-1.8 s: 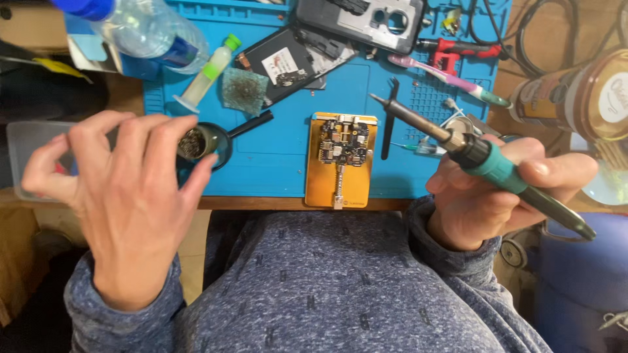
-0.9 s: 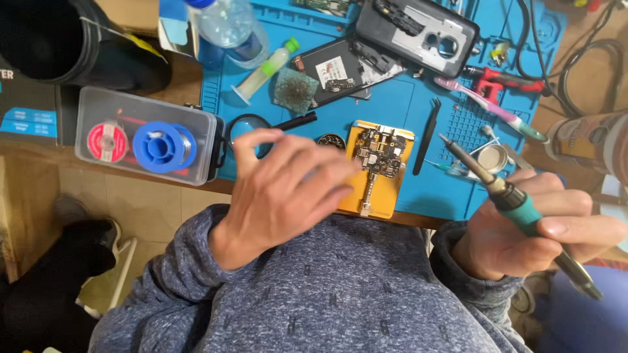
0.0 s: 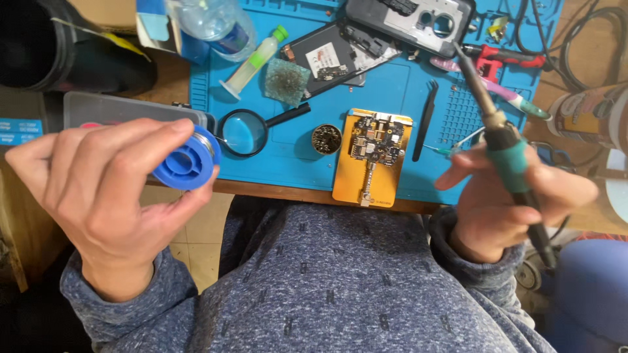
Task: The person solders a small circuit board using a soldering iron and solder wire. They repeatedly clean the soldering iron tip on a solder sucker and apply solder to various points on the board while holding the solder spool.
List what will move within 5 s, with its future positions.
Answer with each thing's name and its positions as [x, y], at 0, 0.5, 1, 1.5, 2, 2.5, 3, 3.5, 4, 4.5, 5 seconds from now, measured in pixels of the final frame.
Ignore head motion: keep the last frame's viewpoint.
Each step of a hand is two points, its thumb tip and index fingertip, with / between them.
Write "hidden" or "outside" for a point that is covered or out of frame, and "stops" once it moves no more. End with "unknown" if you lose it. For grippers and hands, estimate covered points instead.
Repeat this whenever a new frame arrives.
soldering iron with teal grip: [510, 163] [445, 154] [455, 158] [464, 165] [509, 167] [512, 181] [505, 178] stops
blue spool of solder wire: [186, 157] [323, 181] [352, 189] [357, 190] [355, 182] [341, 161] [349, 158] [352, 156] [353, 158] [354, 160] [359, 160]
left hand: [207, 142]/[189, 128] [341, 177]/[341, 160] [368, 211]/[368, 176] [372, 208]/[377, 176] [377, 203]/[359, 162] [360, 185]/[333, 135] [360, 191]/[344, 129] [363, 191]/[347, 127] [358, 193]/[350, 132] [365, 193]/[351, 135] [371, 190]/[356, 137]
right hand: [528, 207]/[532, 169] [405, 203]/[418, 185] [400, 189]/[433, 187] [405, 196]/[443, 195] [533, 234]/[514, 185] [539, 193]/[528, 180] [537, 191]/[524, 175] [536, 195]/[523, 175] [536, 189]/[525, 173] [537, 181]/[526, 171] [539, 182]/[529, 174]

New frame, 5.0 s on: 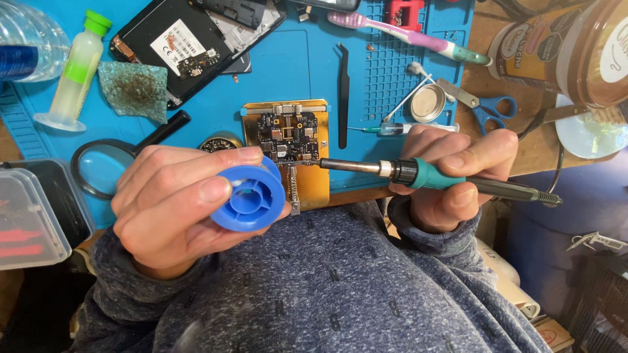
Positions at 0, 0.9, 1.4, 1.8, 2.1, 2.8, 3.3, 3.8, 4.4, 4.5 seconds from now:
soldering iron with teal grip: [430, 176] [428, 176] [429, 177] [428, 178] [423, 176] [405, 193] [393, 203] [404, 185] [334, 216] [328, 210]
small round tin of brass wool: [220, 148] [220, 148] [220, 148] [220, 148] [220, 148] [220, 148] [220, 148] [220, 148] [229, 188] [215, 195]
blue spool of solder wire: [247, 195] [252, 196] [257, 195] [257, 194] [244, 198] [22, 220] [11, 218] outside stops
left hand: [283, 214]/[223, 180] [286, 219]/[231, 181] [291, 215]/[239, 178] [290, 214]/[237, 179] [284, 215]/[224, 185] [51, 198]/outside [49, 206]/outside [231, 173]/[185, 137] [235, 185]/[210, 168] [221, 213]/[199, 170]
right hand: [464, 186]/[456, 166] [463, 187]/[457, 168] [463, 188]/[458, 167] [465, 187]/[456, 168] [455, 187]/[451, 166] [418, 217]/[426, 194] [401, 223]/[406, 221] [419, 203]/[417, 181] [344, 239]/[336, 208] [341, 234]/[327, 205]

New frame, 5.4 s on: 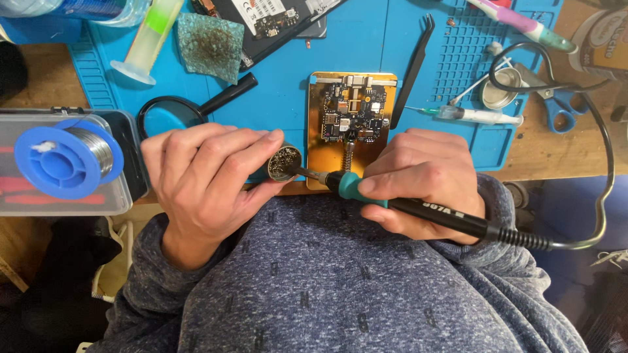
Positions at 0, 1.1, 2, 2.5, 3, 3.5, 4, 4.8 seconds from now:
soldering iron with teal grip: [369, 191] [376, 195] [353, 187] [352, 190] [358, 199] [352, 200] [352, 204] [349, 197]
left hand: [297, 174]/[279, 132] [295, 174]/[279, 129] [292, 166]/[275, 129] [294, 162]/[279, 127] [297, 154]/[284, 130] [295, 156]/[283, 128] [299, 167]/[281, 128] [296, 167]/[279, 127]
right hand: [367, 211]/[363, 191] [366, 216]/[372, 188] [343, 204]/[352, 181] [342, 206]/[349, 183] [347, 218]/[361, 195] [343, 217]/[349, 195] [338, 223]/[354, 199] [337, 216]/[347, 194]

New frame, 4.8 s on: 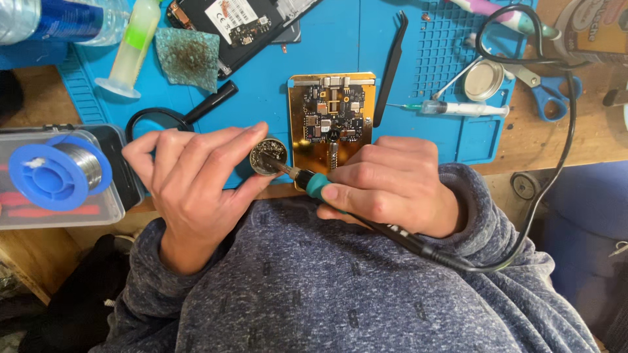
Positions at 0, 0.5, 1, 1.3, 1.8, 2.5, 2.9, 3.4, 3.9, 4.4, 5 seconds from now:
soldering iron with teal grip: [331, 194] [332, 196] [328, 194] [330, 190] [325, 191] [355, 190] [361, 182] [355, 174] [343, 182] [344, 178] [353, 188]
left hand: [282, 168]/[262, 129] [284, 163]/[262, 129] [283, 168]/[261, 126] [283, 163]/[263, 126] [282, 164]/[262, 126] [287, 157]/[262, 129] [293, 162]/[266, 127] [285, 159]/[268, 129] stops
right hand: [320, 214]/[328, 191] [321, 215]/[333, 193] [315, 212]/[327, 192] [318, 208]/[327, 193] [310, 207]/[320, 192] [344, 206]/[353, 182] [350, 199]/[358, 173] [342, 191]/[346, 165] [330, 196]/[331, 184] [330, 198]/[338, 169] [344, 208]/[351, 185]

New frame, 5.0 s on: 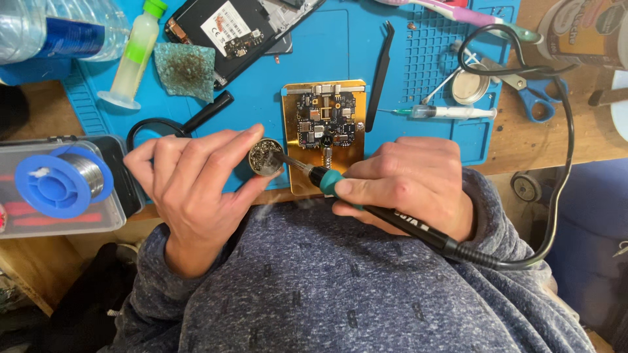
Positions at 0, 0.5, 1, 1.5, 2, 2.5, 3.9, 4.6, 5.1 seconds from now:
soldering iron with teal grip: [344, 190] [336, 196] [344, 195] [358, 186] [366, 189] [345, 192] [382, 171] [329, 188] [337, 189]
left hand: [284, 165]/[256, 131] [285, 171]/[256, 132] [284, 168]/[256, 131] [286, 168]/[260, 130] [282, 160]/[260, 130] [279, 161]/[259, 130] [291, 165]/[264, 120] stops
right hand: [336, 209]/[342, 188] [326, 211]/[332, 194] [337, 214]/[343, 193] [350, 207]/[360, 183] [361, 210]/[368, 185] [333, 207]/[340, 189] [370, 194]/[387, 161] [315, 211]/[320, 189] [327, 211]/[327, 187]

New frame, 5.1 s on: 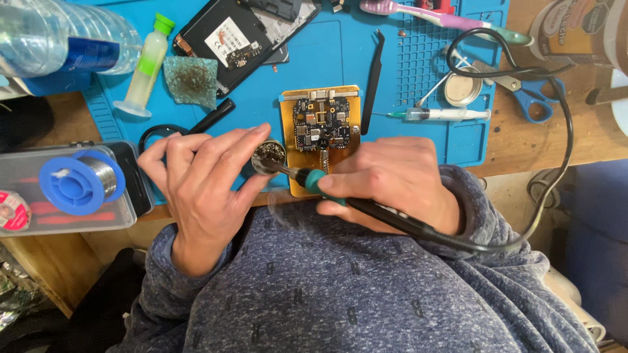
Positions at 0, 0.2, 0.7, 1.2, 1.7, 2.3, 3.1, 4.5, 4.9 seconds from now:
soldering iron with teal grip: [330, 188] [325, 183] [329, 193] [324, 197] [344, 195] [335, 182] [333, 185] [379, 185] [434, 180]
small round tin of brass wool: [269, 158] [268, 157] [269, 157] [270, 157] [271, 157] [274, 162] [272, 161] [268, 154] [256, 153]
left hand: [284, 171]/[264, 127] [284, 170]/[264, 127] [284, 169]/[266, 127] [286, 168]/[265, 128] [288, 168]/[265, 128] [265, 153]/[271, 134] [273, 156]/[270, 132] [284, 160]/[259, 128] [277, 161]/[246, 128]
right hand: [319, 209]/[321, 187] [316, 205]/[317, 184] [318, 210]/[321, 189] [309, 215]/[318, 194] [328, 212]/[336, 193] [322, 199]/[328, 180] [319, 202]/[321, 185] [374, 199]/[380, 178] [458, 191]/[453, 165]

